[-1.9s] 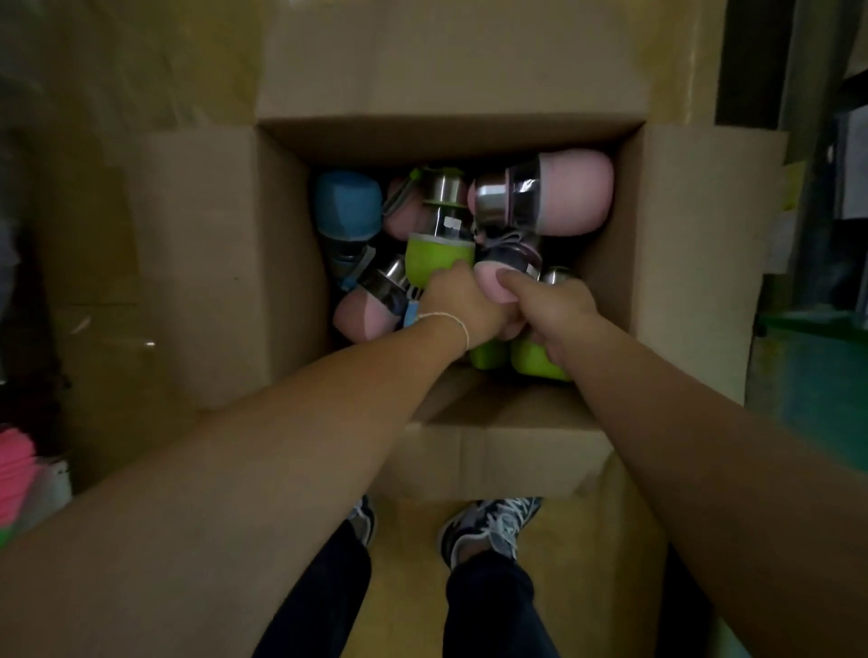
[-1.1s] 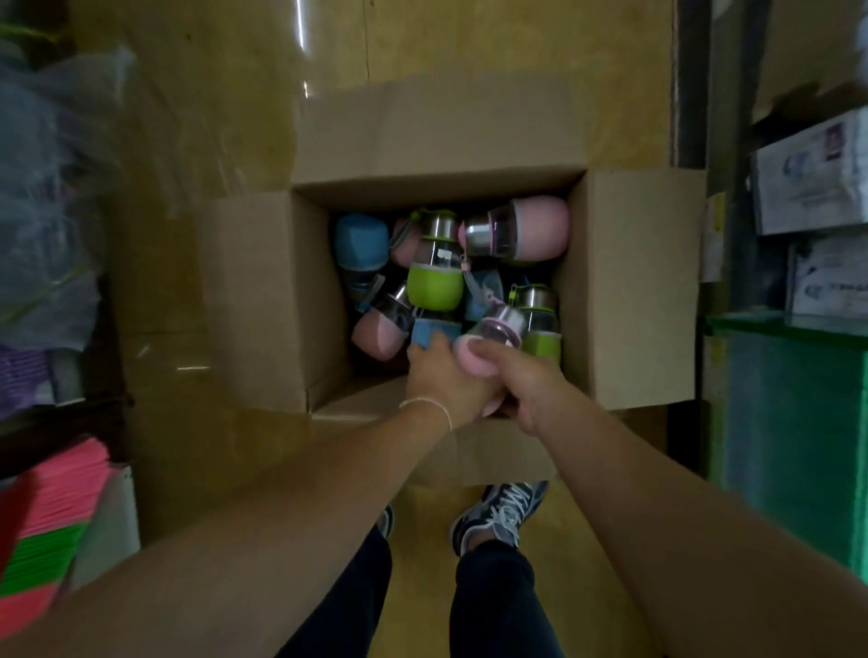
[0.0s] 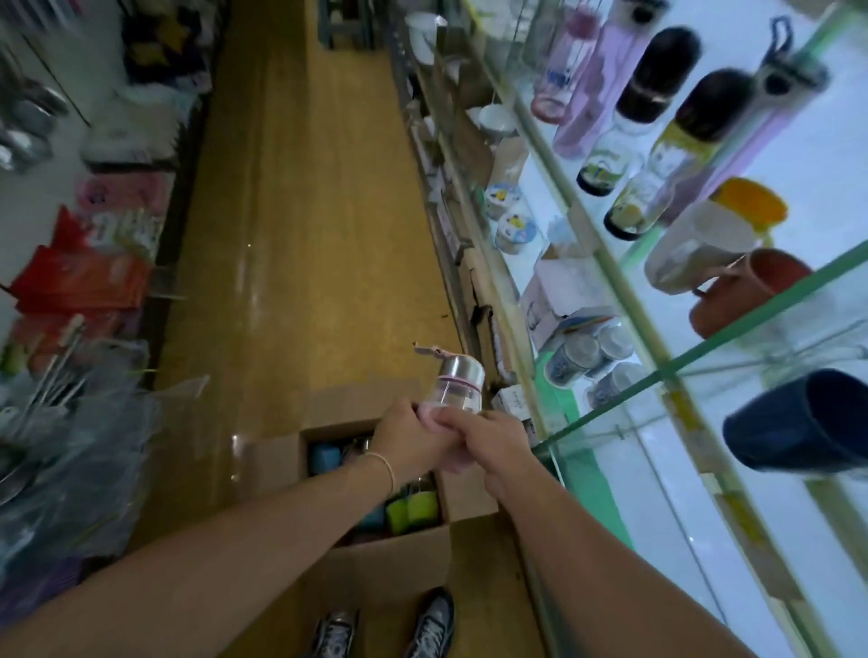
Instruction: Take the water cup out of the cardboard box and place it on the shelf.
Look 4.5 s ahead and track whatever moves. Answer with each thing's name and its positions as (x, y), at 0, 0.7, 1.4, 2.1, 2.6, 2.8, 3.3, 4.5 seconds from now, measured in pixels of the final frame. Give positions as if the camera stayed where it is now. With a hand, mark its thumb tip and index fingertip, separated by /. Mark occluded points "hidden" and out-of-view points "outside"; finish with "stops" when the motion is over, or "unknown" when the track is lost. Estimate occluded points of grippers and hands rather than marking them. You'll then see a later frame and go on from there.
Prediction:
pink-sleeved glass bottle: (454, 404) outside hidden hidden hidden hidden hidden hidden
left hand: (469, 426)/(433, 417) outside/(791, 141) unknown
right hand: (432, 415)/(451, 426) (841, 118)/(850, 194) unknown

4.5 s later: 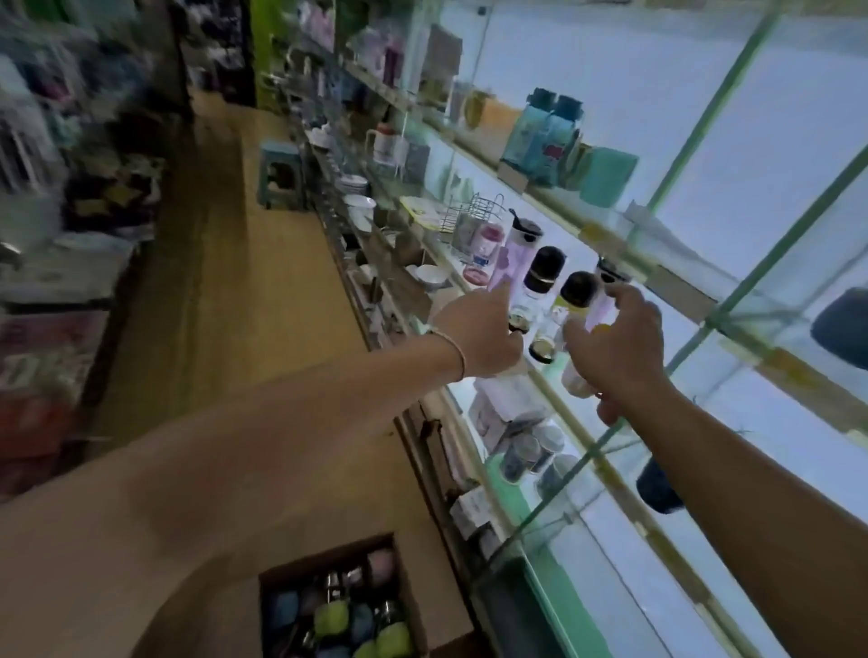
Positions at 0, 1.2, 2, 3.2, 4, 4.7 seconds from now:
green-sleeved glass bottle: hidden (388, 605) (392, 624) (383, 564) (417, 412) (754, 371)
left hand: (518, 328)/(506, 292) (358, 629)/(344, 631) (399, 620)/(386, 638) (409, 554)/(373, 566) (448, 424)/(411, 413) (818, 416)/(719, 364)
right hand: (571, 319)/(606, 289) (393, 625)/(404, 611) (382, 653)/(398, 642) (391, 591)/(396, 578) (416, 452)/(425, 434) (731, 426)/(751, 404)

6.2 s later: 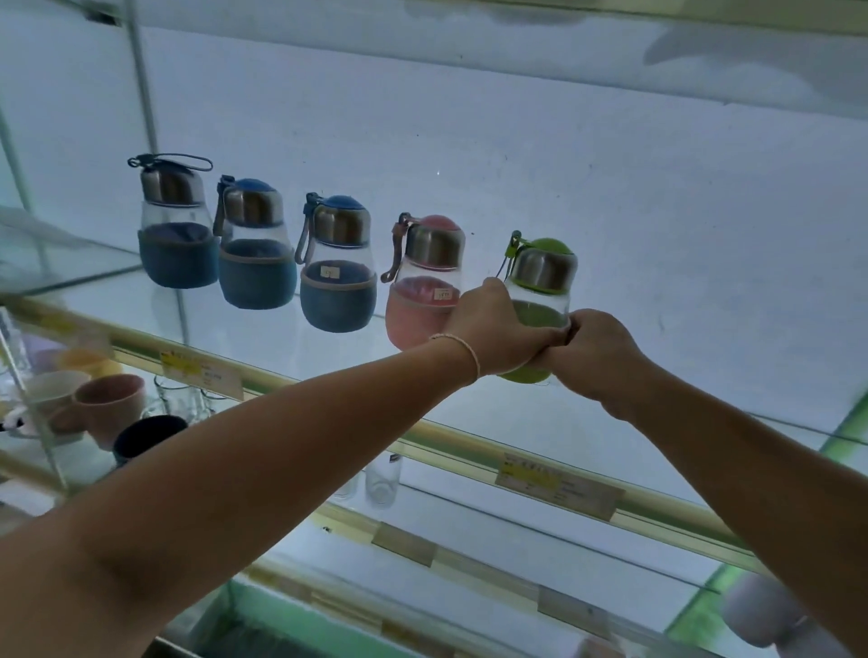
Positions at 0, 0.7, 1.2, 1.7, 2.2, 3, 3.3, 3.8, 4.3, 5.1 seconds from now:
left hand: (571, 326)/(513, 299) (571, 330)/(513, 303) (486, 254)/(458, 259) (40, 248)/(22, 218) outside outside outside outside outside outside
right hand: (519, 361)/(531, 350) (512, 360)/(532, 352) (485, 274)/(565, 197) (84, 271)/(140, 185) outside outside outside outside outside outside

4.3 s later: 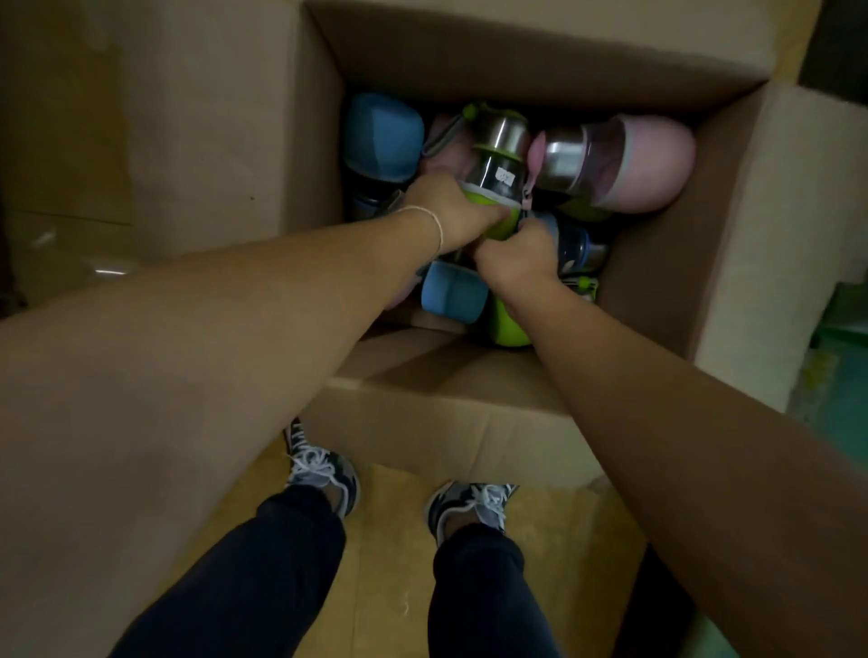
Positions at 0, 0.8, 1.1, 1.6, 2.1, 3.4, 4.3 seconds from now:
green-sleeved glass bottle: (494, 179) (546, 156) hidden hidden hidden hidden hidden
left hand: (510, 211)/(467, 193) (627, 239)/(483, 188) unknown
right hand: (462, 229)/(493, 221) (490, 310)/(564, 260) unknown

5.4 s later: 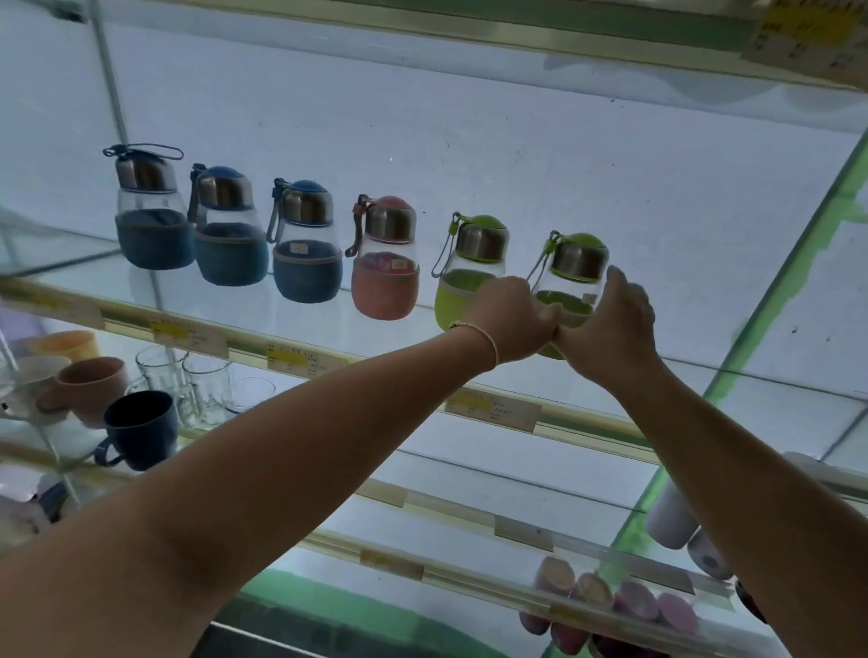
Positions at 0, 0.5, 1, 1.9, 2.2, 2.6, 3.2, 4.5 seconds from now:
left hand: (555, 301)/(527, 320) (307, 245)/(309, 249) outside outside outside outside outside outside
right hand: (545, 316)/(603, 275) (324, 264)/(382, 220) outside outside outside outside outside outside

